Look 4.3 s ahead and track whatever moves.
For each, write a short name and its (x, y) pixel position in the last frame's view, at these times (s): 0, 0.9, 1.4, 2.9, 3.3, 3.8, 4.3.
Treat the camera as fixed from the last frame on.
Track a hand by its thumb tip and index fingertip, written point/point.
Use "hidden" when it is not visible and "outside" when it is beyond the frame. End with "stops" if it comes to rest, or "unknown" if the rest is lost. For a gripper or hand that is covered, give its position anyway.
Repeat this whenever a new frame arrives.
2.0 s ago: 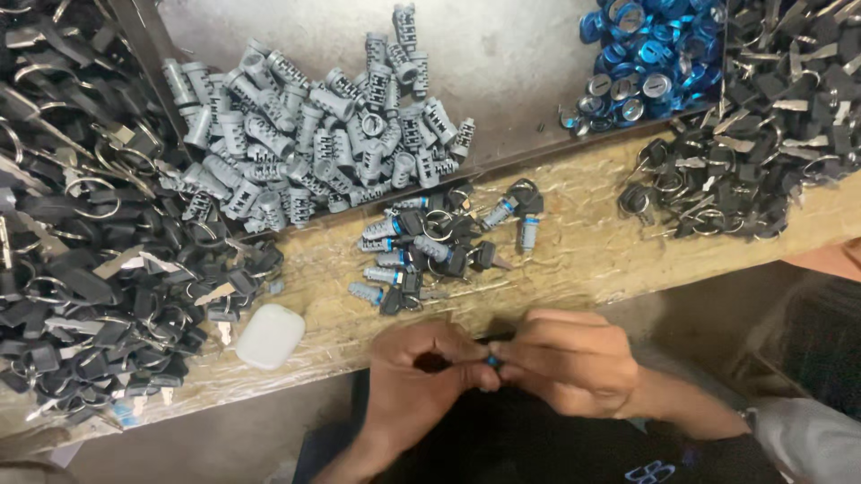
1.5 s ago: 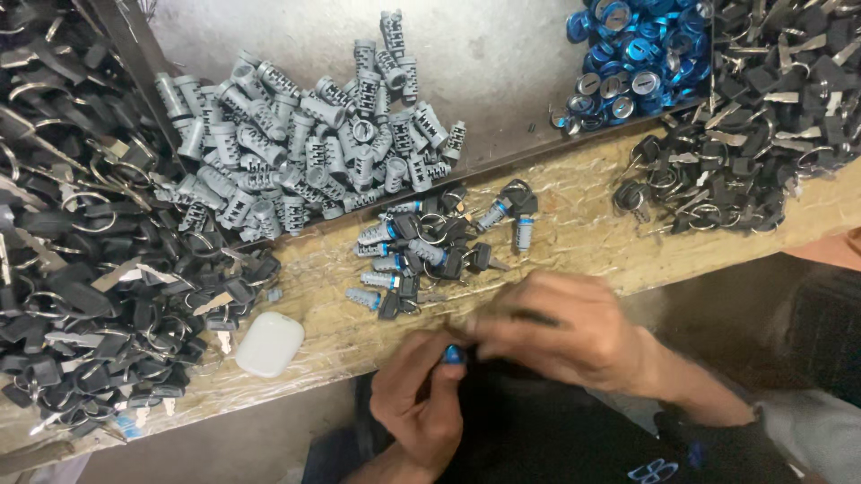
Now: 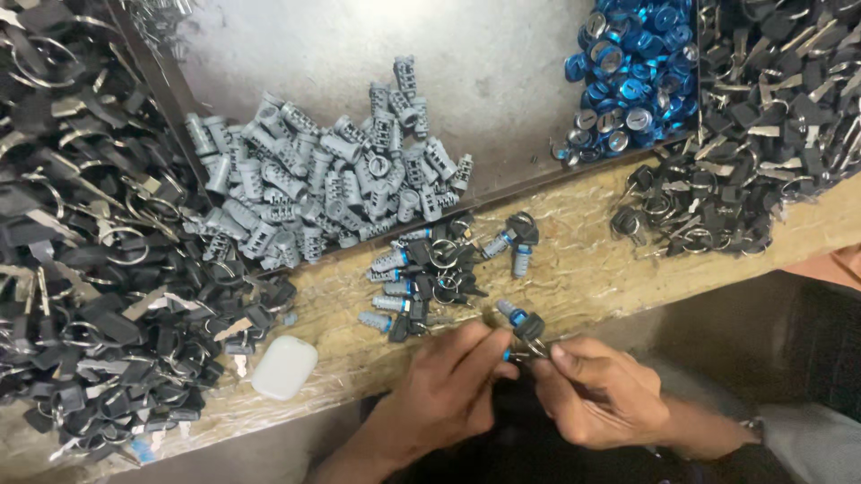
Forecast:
black keys on ring with lock cylinder: (527, 329) (512, 269) stops
left hand: (517, 370)/(525, 339) (520, 339)/(503, 318) (456, 323)/(468, 325) (469, 345)/(468, 341) (461, 329)/(464, 332) (405, 332)/(410, 334) (400, 334)/(412, 339)
right hand: (544, 351)/(559, 338) (532, 8)/(539, 9) (502, 273)/(467, 249) (512, 341)/(504, 338) (493, 324)/(487, 321) (308, 57)/(299, 43) (195, 76)/(199, 67)

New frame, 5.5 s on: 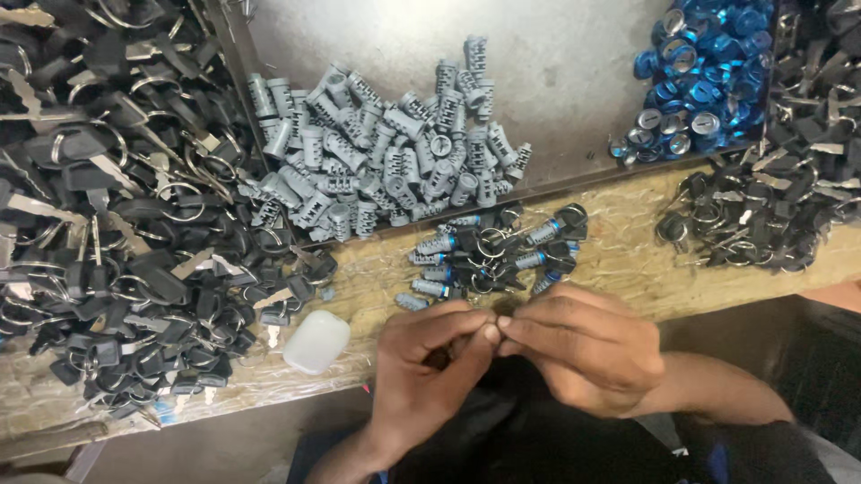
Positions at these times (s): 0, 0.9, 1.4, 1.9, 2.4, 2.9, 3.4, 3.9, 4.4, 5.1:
grey slotted lock cylinder: hidden hidden hidden (487, 95) (558, 269) (533, 328) (523, 326) (524, 337) (520, 344) (497, 329)
left hand: (503, 340)/(505, 337) (506, 355)/(506, 359) (451, 356)/(461, 356) (453, 345)/(459, 345) (486, 318)/(502, 333) (510, 323)/(513, 328) (509, 324)/(497, 337) (512, 337)/(499, 349) (517, 346)/(505, 357) (499, 333)/(499, 322)
right hand: (521, 338)/(514, 321) (422, 295)/(398, 268) (452, 155)/(447, 140) (482, 111)/(469, 62) (558, 268)/(560, 237) (545, 334)/(547, 307) (536, 336)/(544, 313) (537, 342)/(542, 323) (536, 348)/(543, 333) (567, 241)/(566, 237)

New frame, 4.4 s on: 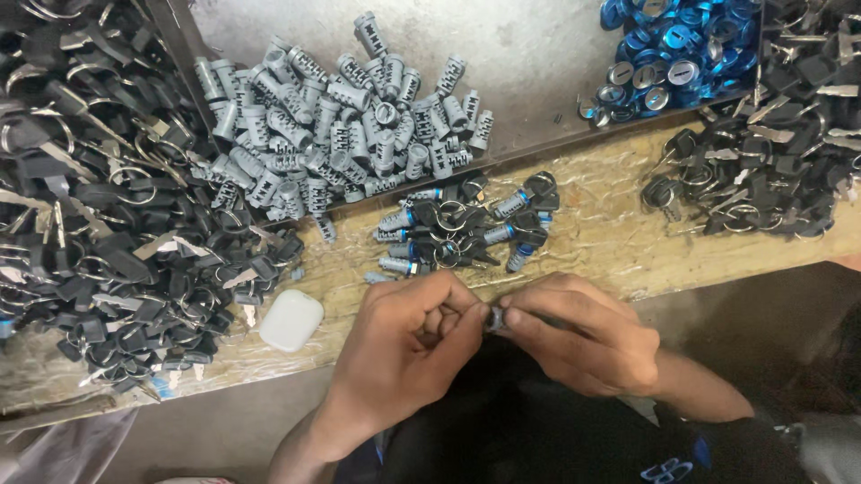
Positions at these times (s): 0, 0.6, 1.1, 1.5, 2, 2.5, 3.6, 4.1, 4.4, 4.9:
grey slotted lock cylinder: (494, 319) (467, 303) (455, 309) (483, 322) (498, 336) (508, 335) (465, 318) (489, 337) (497, 343) (532, 308)
blue lock cap: hidden hidden hidden (548, 19) (533, 177) (518, 325) (467, 316) (493, 335) (501, 341) (535, 305)
black keys on ring with lock cylinder: hidden hidden hidden hidden hidden hidden (564, 223) (525, 328) (539, 340) (553, 291)
left hand: (491, 320)/(478, 332) (470, 307)/(468, 295) (457, 307)/(448, 296) (475, 319)/(477, 308) (497, 330)/(501, 318) (488, 332)/(487, 326) (470, 321)/(475, 304) (495, 339)/(506, 325) (494, 351)/(517, 342) (523, 310)/(530, 291)
right hand: (514, 323)/(515, 307) (517, 205)/(518, 202) outside (581, 12)/outside (553, 32)/(510, 15) (525, 325)/(527, 309) (567, 259)/(568, 223) (544, 343)/(563, 338) (544, 359)/(565, 353) (559, 303)/(576, 301)

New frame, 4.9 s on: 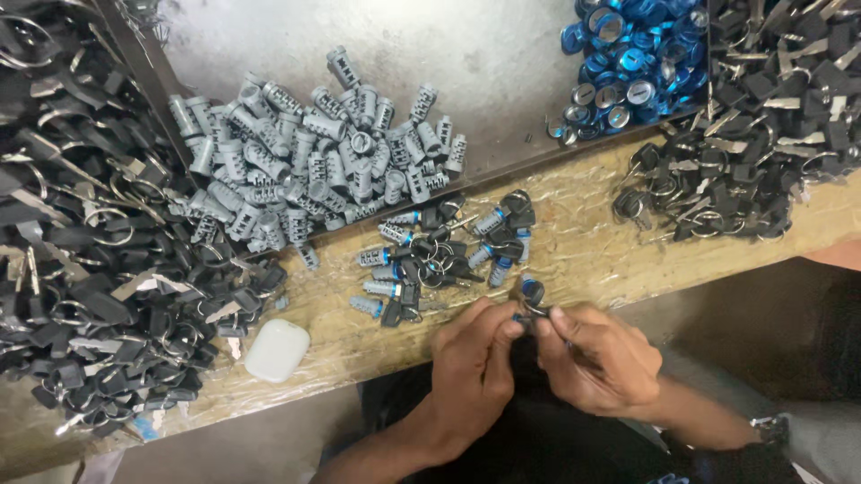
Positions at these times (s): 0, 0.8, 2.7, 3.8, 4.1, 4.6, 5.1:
grey slotted lock cylinder: (517, 321) (498, 319) hidden hidden hidden hidden hidden
black keys on ring with lock cylinder: (535, 304) (535, 283) hidden (537, 196) stops
left hand: (508, 324)/(513, 305) (526, 306)/(524, 303) (482, 325)/(494, 306) (438, 303)/(438, 302) (441, 296)/(441, 290) (447, 304)/(454, 306) (458, 309)/(461, 305)
right hand: (543, 315)/(559, 312) (508, 15)/outside (558, 199)/(569, 197) outside outside (482, 268)/(480, 270) (500, 299)/(491, 300)

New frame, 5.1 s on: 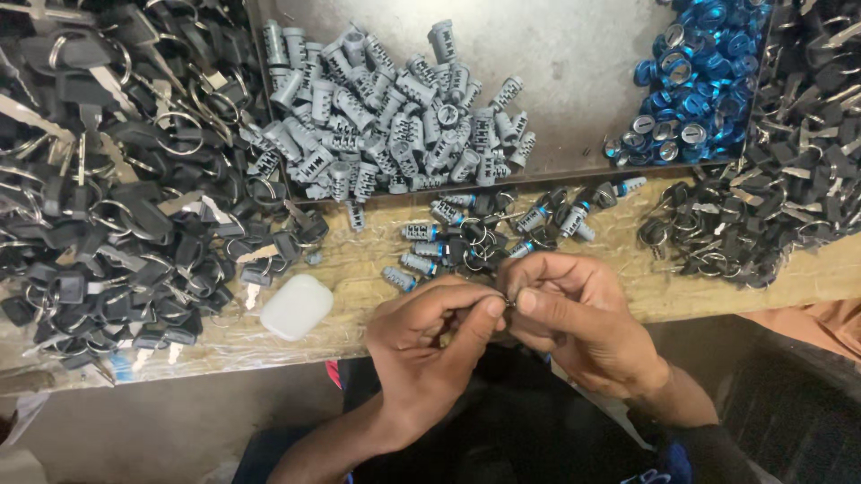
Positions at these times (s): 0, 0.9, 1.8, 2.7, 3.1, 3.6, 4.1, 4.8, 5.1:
grey slotted lock cylinder: (443, 40) (443, 40) (443, 40) (443, 40) (443, 40) (443, 40) (530, 152) (511, 317) (512, 320)
left hand: (493, 301)/(496, 297) (465, 295)/(468, 298) (462, 282)/(471, 281) (475, 295)/(488, 296) (468, 282)/(474, 279) (451, 275)/(454, 279) (453, 273)/(465, 283) (486, 310)/(494, 319) (491, 317)/(501, 322)
right hand: (529, 299)/(516, 300) (456, 62)/(443, 43) (463, 283)/(480, 267) (495, 298)/(488, 277) (493, 282)/(484, 259) (473, 103)/(470, 89) (528, 159)/(518, 121) (531, 308)/(510, 295) (527, 308)/(509, 300)

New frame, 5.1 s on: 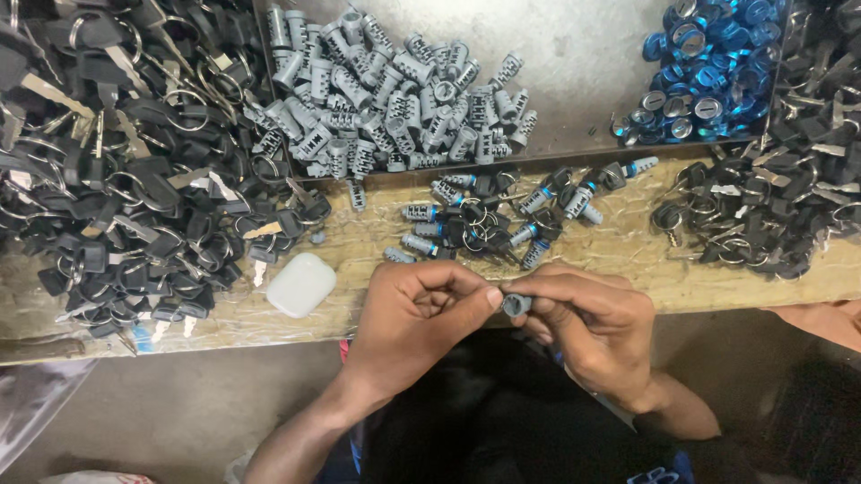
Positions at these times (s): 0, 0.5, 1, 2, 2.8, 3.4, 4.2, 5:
grey slotted lock cylinder: (515, 305) (508, 314) (510, 302) (446, 310) (496, 339) (486, 385) (481, 356) (484, 364)
blue lock cap: hidden hidden hidden (598, 58) (509, 323) (492, 369) (580, 270) (580, 270)
left hand: (493, 301)/(504, 308) (495, 308)/(489, 310) (497, 296)/(489, 300) (445, 314)/(433, 298) (475, 336)/(474, 331) (486, 383)/(472, 374) (488, 363)/(477, 341) (478, 356)/(477, 350)
right hand: (533, 295)/(514, 286) (543, 310)/(511, 297) (546, 307)/(514, 284) (604, 74)/(623, 47) (523, 318)/(530, 295) (503, 378)/(505, 354) (582, 298)/(592, 279) (563, 341)/(567, 321)

